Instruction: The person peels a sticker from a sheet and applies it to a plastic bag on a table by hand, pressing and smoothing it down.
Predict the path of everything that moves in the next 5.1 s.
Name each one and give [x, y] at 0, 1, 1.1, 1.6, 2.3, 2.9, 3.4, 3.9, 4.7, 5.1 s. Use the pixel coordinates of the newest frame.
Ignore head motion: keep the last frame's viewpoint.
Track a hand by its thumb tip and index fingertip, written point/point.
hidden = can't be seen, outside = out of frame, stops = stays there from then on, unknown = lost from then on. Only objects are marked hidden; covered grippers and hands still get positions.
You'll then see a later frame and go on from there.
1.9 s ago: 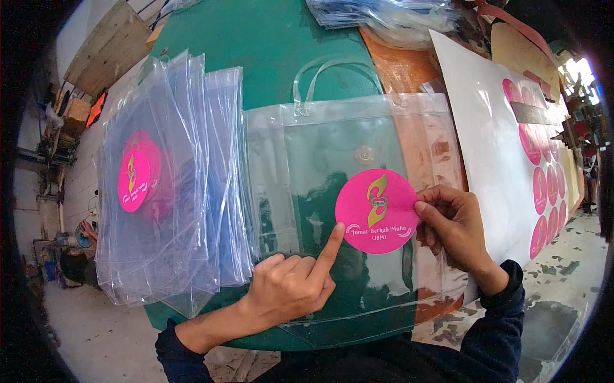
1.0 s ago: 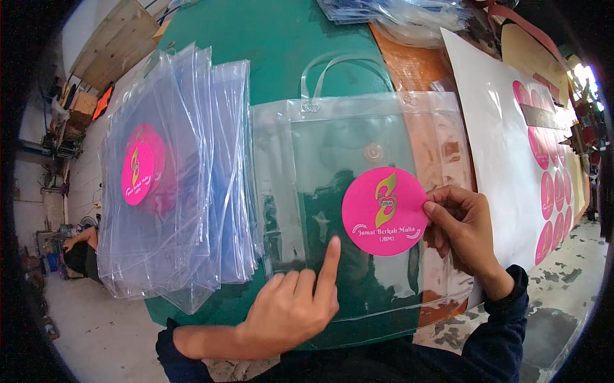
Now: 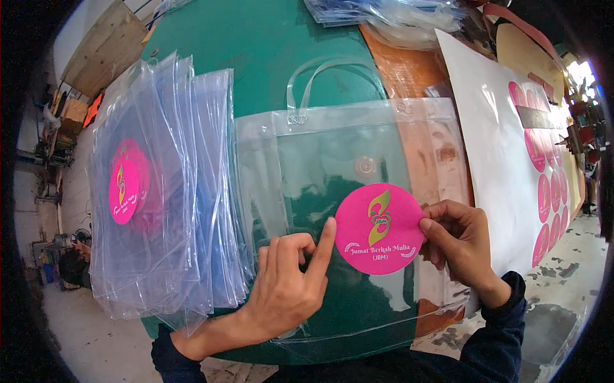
right hand: [422, 219]/[415, 219] [421, 227]/[415, 226] [420, 225]/[414, 224] [419, 229]/[413, 230] [423, 230]/[418, 231] stops

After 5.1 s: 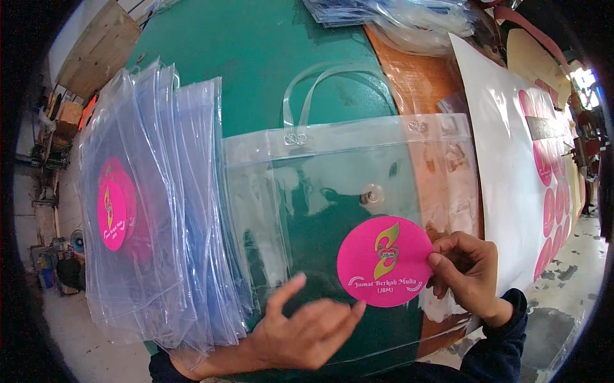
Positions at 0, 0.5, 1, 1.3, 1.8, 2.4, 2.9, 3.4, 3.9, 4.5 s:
left hand: [334, 321]/[355, 309] [333, 322]/[362, 309] [319, 309]/[360, 292] [323, 314]/[361, 301] [327, 319]/[358, 305] [334, 322]/[367, 308] [332, 317]/[364, 300] [335, 323]/[363, 309] [328, 315]/[351, 296] [327, 317]/[351, 295]

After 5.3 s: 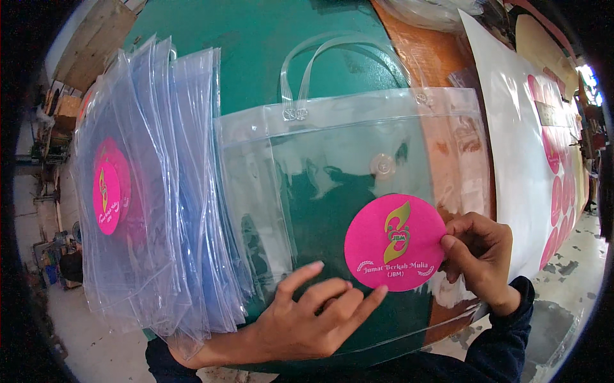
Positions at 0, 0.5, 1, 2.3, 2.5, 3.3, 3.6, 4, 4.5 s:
left hand: [353, 309]/[376, 290] [339, 279]/[362, 238] [337, 280]/[353, 224] [341, 285]/[348, 231] [342, 285]/[348, 231] [350, 303]/[385, 285] [343, 296]/[382, 270] [351, 298]/[392, 281] [339, 292]/[373, 269]

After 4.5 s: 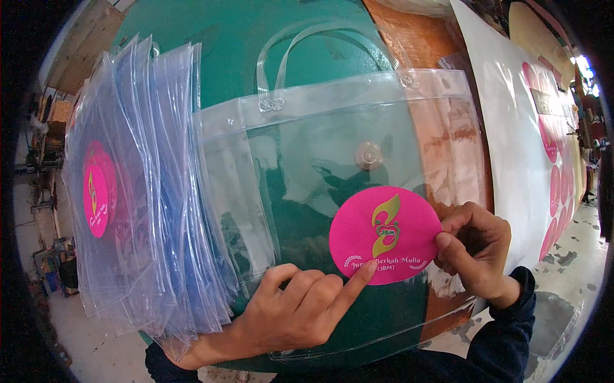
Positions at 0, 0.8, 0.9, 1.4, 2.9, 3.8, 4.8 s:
left hand: [330, 289]/[364, 264] [326, 302]/[370, 288] [324, 304]/[367, 292] [333, 304]/[363, 288] [338, 308]/[363, 297] [325, 299]/[367, 288] [322, 305]/[368, 295]

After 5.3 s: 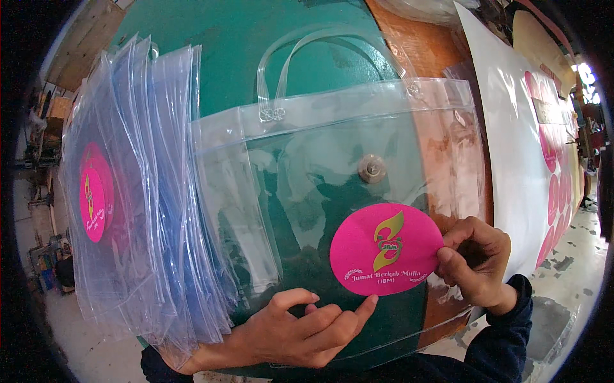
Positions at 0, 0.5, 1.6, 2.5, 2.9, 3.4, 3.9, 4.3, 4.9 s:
left hand: [315, 312]/[367, 303] [327, 311]/[367, 301] [345, 323]/[354, 323] [351, 308]/[360, 299] [359, 298]/[368, 288] [358, 314]/[391, 293] stops
right hand: [437, 250]/[440, 248] [438, 252]/[441, 249] [438, 251]/[442, 249] [436, 240]/[437, 237] [437, 237]/[439, 240] [434, 244]/[439, 248] [436, 245]/[440, 248] stops

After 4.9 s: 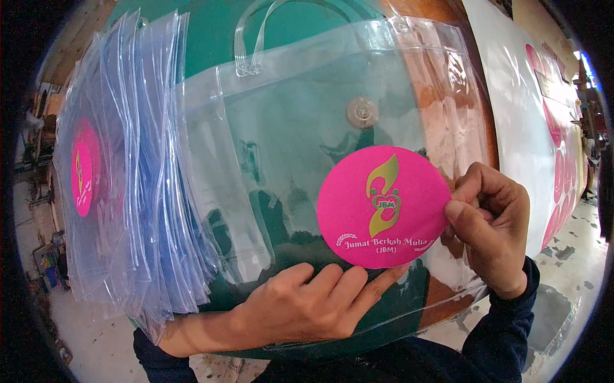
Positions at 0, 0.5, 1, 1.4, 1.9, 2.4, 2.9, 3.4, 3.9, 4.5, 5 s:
left hand: [353, 286]/[388, 265] [351, 286]/[394, 272] [353, 288]/[388, 271] [356, 290]/[388, 270] [356, 291]/[386, 270] [355, 291]/[388, 269] [354, 290]/[387, 268] [351, 291]/[399, 268] [350, 291]/[356, 277] [350, 285]/[362, 239] [346, 286]/[370, 249]
right hand: [445, 204]/[450, 210] [448, 200]/[455, 207] [446, 205]/[453, 209] [447, 206]/[455, 210] [448, 209]/[458, 211] [450, 205]/[462, 213] [449, 209]/[459, 215] [448, 201]/[454, 207] [445, 202]/[452, 205] [443, 205]/[451, 209] [440, 207]/[448, 209]

